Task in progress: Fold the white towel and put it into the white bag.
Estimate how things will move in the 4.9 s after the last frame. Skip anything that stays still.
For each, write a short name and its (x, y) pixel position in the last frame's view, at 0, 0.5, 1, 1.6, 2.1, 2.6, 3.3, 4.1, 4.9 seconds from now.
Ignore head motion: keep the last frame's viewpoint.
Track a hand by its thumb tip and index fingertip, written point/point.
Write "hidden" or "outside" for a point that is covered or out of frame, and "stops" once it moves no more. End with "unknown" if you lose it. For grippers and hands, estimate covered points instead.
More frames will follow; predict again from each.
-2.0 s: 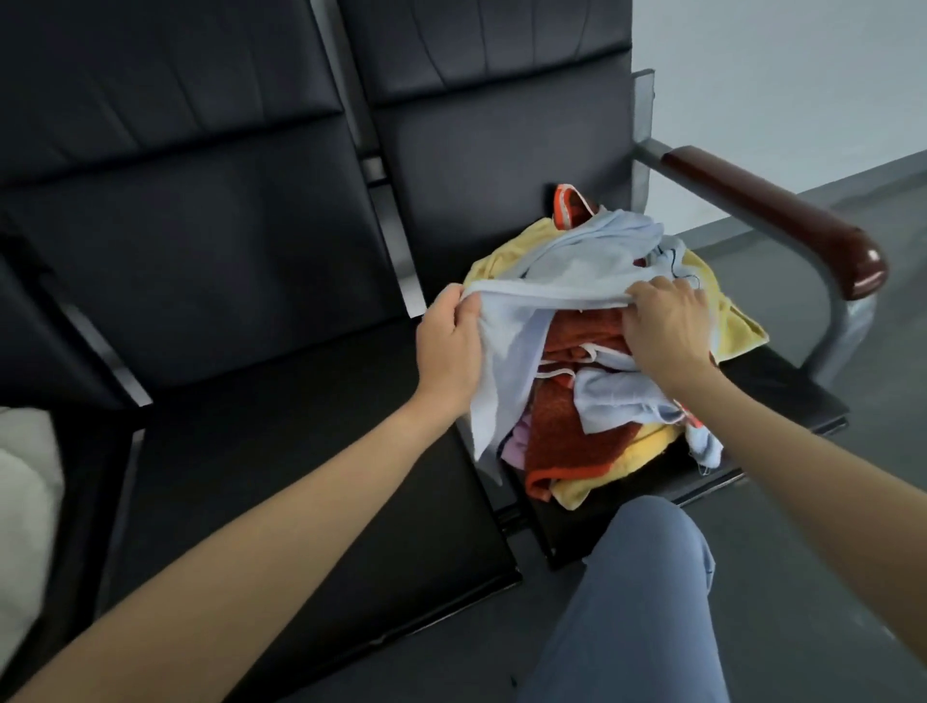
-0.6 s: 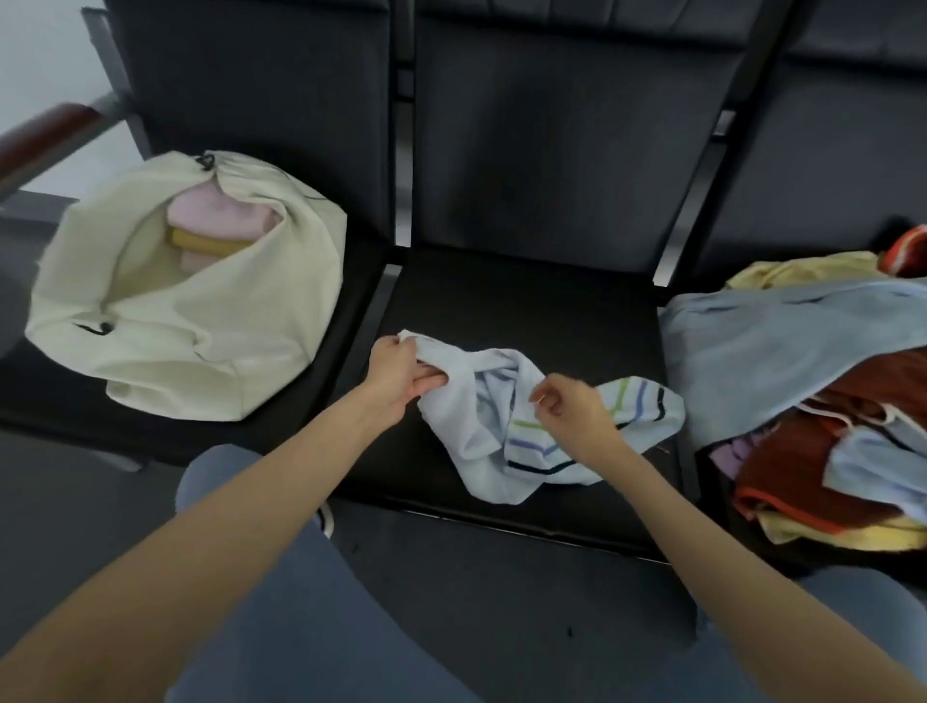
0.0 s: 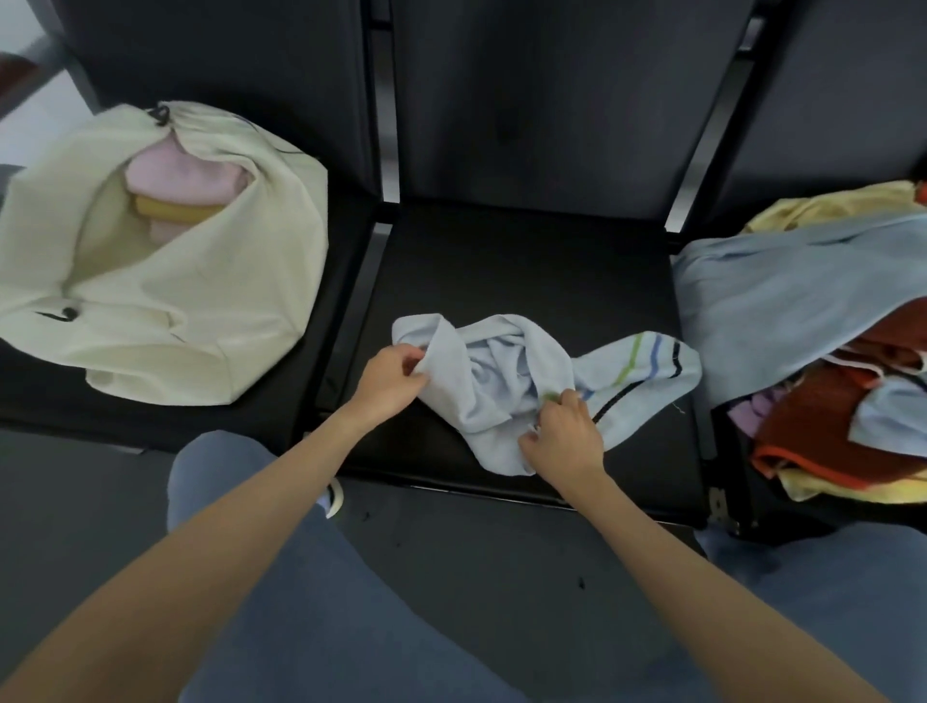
white towel with coloured stripes: (524, 388) (543, 386) (550, 384) (553, 387) (551, 397) (543, 393) (559, 365) (565, 305) (556, 233)
left hand: (424, 376)/(428, 364) (502, 373)/(494, 376) (540, 410)/(534, 405) (557, 426)/(561, 427) (495, 358)/(505, 373) (456, 335)/(445, 330) (392, 199)/(392, 196) outside (372, 222)/(397, 231)
right hand: (532, 426)/(543, 422) (588, 418)/(590, 418) (620, 416)/(619, 408) (576, 453)/(576, 437) (591, 446)/(589, 430) (580, 451)/(578, 438) (770, 359)/(792, 354) (914, 181)/(904, 177) (741, 296)/(738, 281)

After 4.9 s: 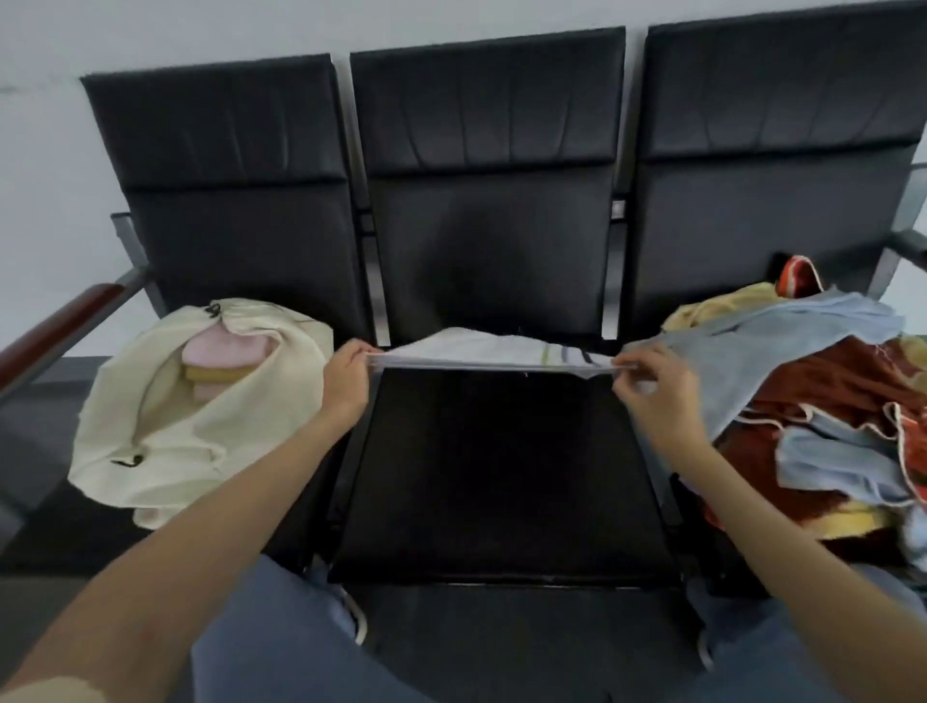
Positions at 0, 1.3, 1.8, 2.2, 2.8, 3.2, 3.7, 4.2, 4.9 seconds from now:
white towel with coloured stripes: (490, 352) (481, 448) (481, 449) (498, 451) (477, 476) (467, 462) (477, 469) (483, 469) (482, 458)
left hand: (365, 362)/(383, 365) (571, 517)/(560, 523) (547, 517)/(539, 524) (543, 519)/(540, 527) (426, 542)/(415, 559) (417, 524)/(389, 526) (422, 532)/(408, 542) (435, 507)/(444, 507) (447, 479)/(443, 456)
right hand: (622, 377)/(614, 367) (595, 470)/(589, 484) (578, 402)/(586, 403) (581, 367)/(599, 368) (453, 386)/(466, 379) (498, 455)/(506, 444) (511, 553)/(525, 562) (535, 512)/(526, 514) (518, 484)/(529, 454)

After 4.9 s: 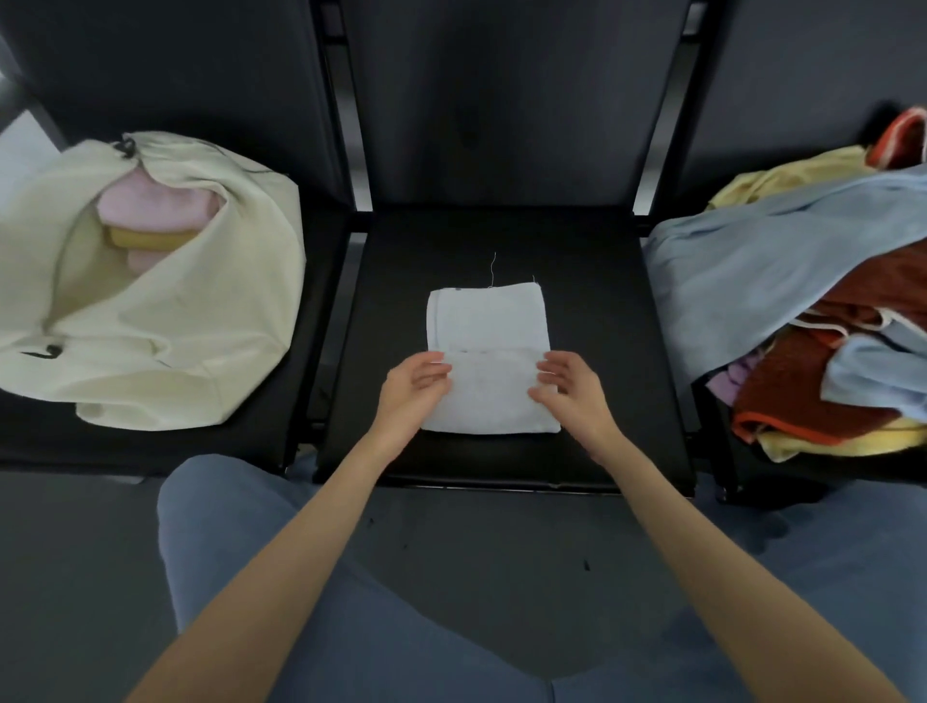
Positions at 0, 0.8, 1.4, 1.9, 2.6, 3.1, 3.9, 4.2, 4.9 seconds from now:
white towel with coloured stripes: (490, 359) (496, 399) (499, 392) (488, 392) (164, 237) (150, 221) (167, 184) (182, 186) (182, 179)
left hand: (448, 382)/(443, 355) (448, 438)/(457, 438) (467, 385)/(434, 361) (457, 396)/(437, 400) (58, 237)/(15, 191) (63, 200)/(71, 200) (110, 176)/(99, 182) (106, 165)/(95, 159) (207, 205)/(208, 168)
right hand: (532, 391)/(545, 356) (559, 421)/(566, 427) (540, 387)/(563, 358) (519, 388)/(539, 375) (196, 235)/(207, 215) (126, 179)/(154, 179) (162, 149)/(159, 140) (187, 167)/(138, 110) (201, 141)/(172, 110)

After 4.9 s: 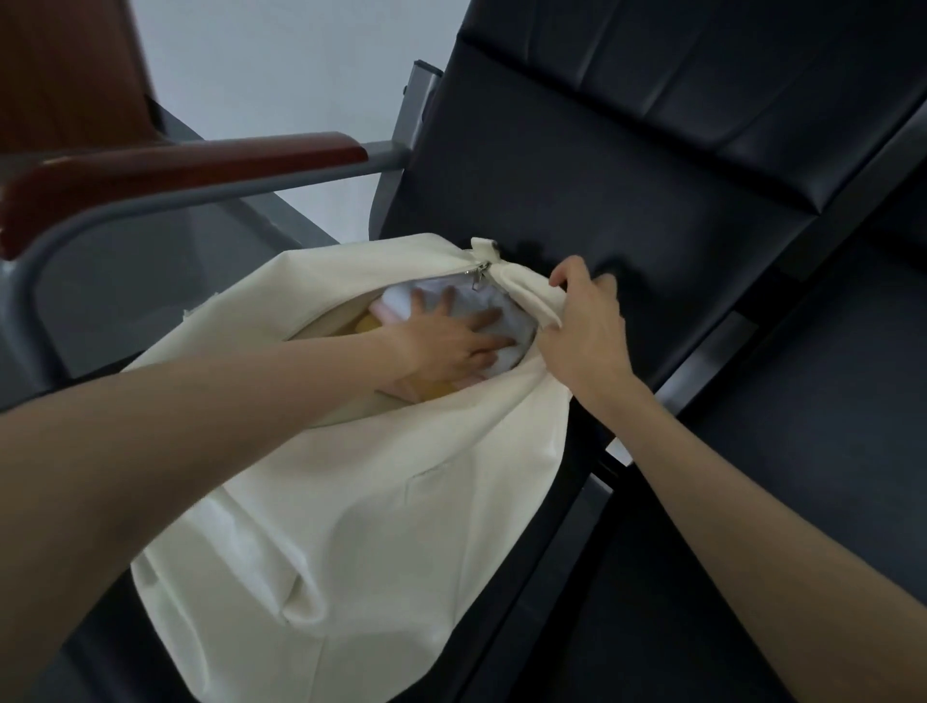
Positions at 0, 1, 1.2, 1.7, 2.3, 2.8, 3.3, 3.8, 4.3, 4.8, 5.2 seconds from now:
white towel with coloured stripes: (463, 312) (441, 316) stops
plain bluish-white towel: outside outside outside outside outside outside (646, 645) outside (600, 694) outside outside
left hand: (482, 370)/(510, 334) (843, 562)/(804, 469) outside outside outside unknown
right hand: (552, 327)/(554, 284) outside outside unknown

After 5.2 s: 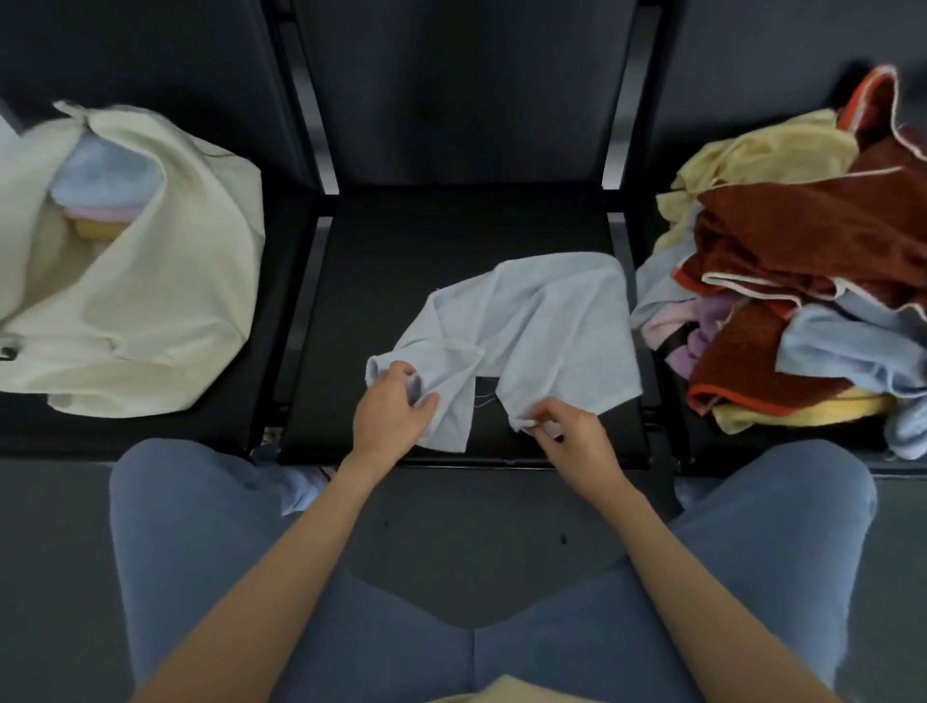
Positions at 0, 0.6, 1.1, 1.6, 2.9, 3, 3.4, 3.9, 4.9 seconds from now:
plain bluish-white towel: (514, 333) (521, 330) (514, 322) (500, 319) (506, 334) (507, 334) (523, 313) (504, 223) (478, 160)
left hand: (435, 393)/(413, 374) (478, 367)/(467, 358) (487, 370)/(496, 370) (466, 385)/(476, 371) (417, 391)/(420, 380) (422, 426)/(420, 406) (371, 376)/(373, 368) outside (219, 107)/(238, 116)
right hand: (529, 426)/(531, 416) (551, 409)/(550, 408) (509, 382)/(511, 363) (511, 354)/(510, 345) (522, 101)/(521, 51) (529, 96)/(527, 51) (683, 50)/(696, 9) (920, 92)/(896, 112) (695, 160)/(704, 145)

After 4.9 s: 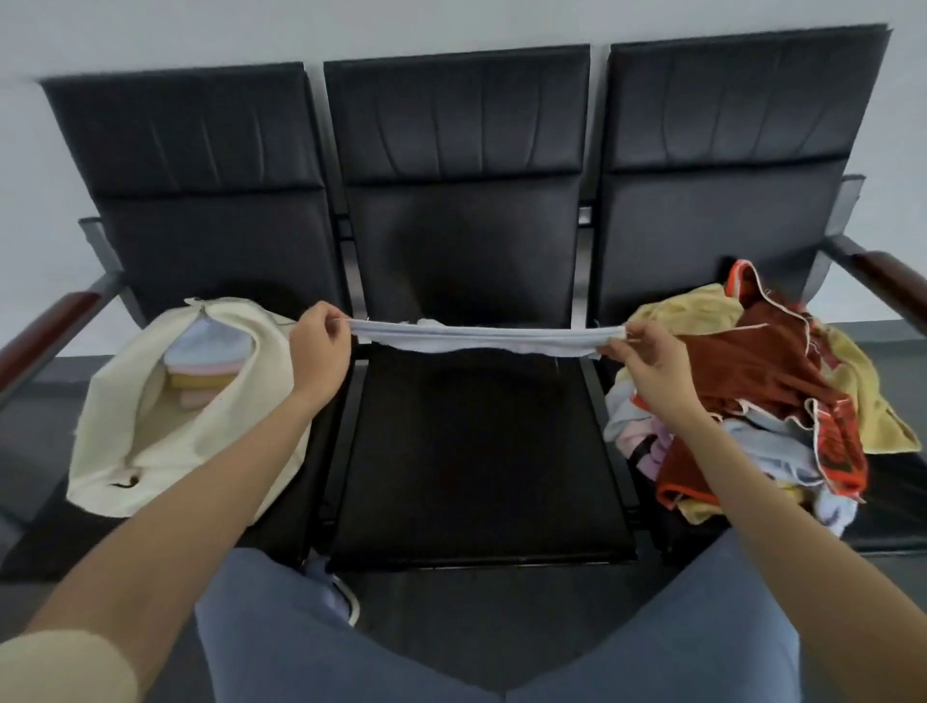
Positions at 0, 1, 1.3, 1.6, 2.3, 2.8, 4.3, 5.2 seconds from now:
plain bluish-white towel: (485, 339) (478, 468) (478, 468) (483, 475) (485, 478) (483, 480) (482, 483) (477, 471)
left hand: (336, 322)/(345, 326) (372, 489)/(379, 479) (403, 415)/(400, 406) (413, 398)/(410, 392) (413, 372)/(409, 381) (411, 383)/(414, 366) (404, 370)/(414, 370) (583, 569)/(577, 544)
right hand: (612, 345)/(614, 339) (551, 513)/(544, 504) (512, 468)/(507, 450) (516, 454)/(513, 438) (514, 445)/(512, 437) (548, 399)/(554, 390) (562, 389)/(570, 384) (562, 388)/(572, 393)

